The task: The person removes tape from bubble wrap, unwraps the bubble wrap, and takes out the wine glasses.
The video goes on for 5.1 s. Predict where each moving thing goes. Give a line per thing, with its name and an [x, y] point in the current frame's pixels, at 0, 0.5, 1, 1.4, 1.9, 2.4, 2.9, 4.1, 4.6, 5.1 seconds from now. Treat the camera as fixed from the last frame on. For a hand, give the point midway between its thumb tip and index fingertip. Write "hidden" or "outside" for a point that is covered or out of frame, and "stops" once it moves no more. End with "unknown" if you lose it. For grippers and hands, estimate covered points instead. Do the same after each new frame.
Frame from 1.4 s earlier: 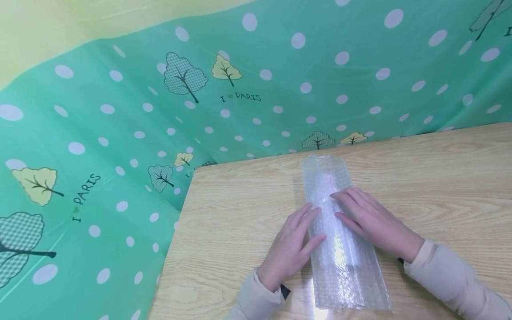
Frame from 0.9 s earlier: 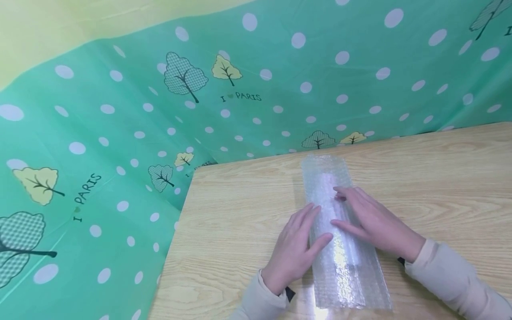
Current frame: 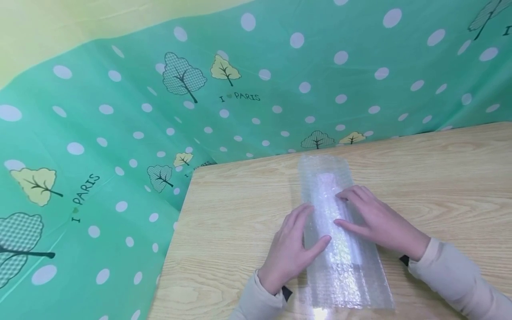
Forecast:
clear bubble wrap sheet: [339, 233] [339, 233] [340, 233] [339, 234] [340, 234] [341, 235] [342, 236] [346, 238] stops
right hand: [336, 210] [338, 211] [341, 209] [345, 207] [350, 207] [353, 206] [358, 204] [375, 202] [380, 204] [385, 205]

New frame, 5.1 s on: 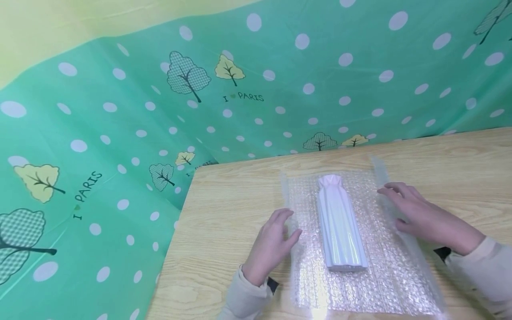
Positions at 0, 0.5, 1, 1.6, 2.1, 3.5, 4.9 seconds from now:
left hand: [294, 222] [292, 225] [288, 226] [281, 229] [278, 230] [274, 225] [291, 210]
right hand: [387, 208] [385, 205] [390, 206] [396, 204] [404, 206] [413, 202] [382, 189]

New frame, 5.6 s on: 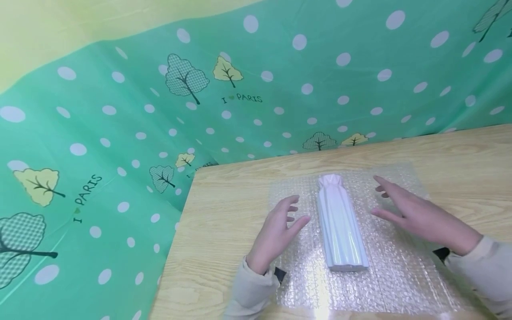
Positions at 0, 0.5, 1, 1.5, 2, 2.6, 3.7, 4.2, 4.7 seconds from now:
left hand: [302, 207] [310, 208] [313, 209] [320, 212] [325, 215] stops
right hand: [373, 192] [368, 197] [361, 201] [353, 204] [349, 208] [348, 208] stops

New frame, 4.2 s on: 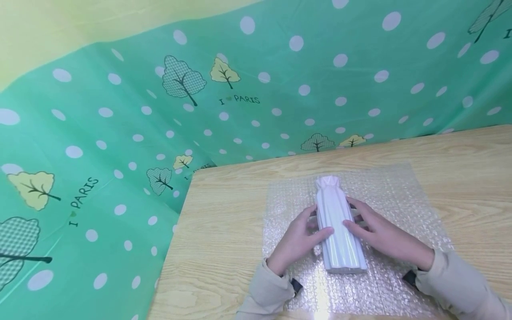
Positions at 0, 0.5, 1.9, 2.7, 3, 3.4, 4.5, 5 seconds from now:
white ribbed vase: [338, 225] [337, 224] [336, 217] [336, 215] [336, 215] [336, 213] [335, 203] [335, 200]

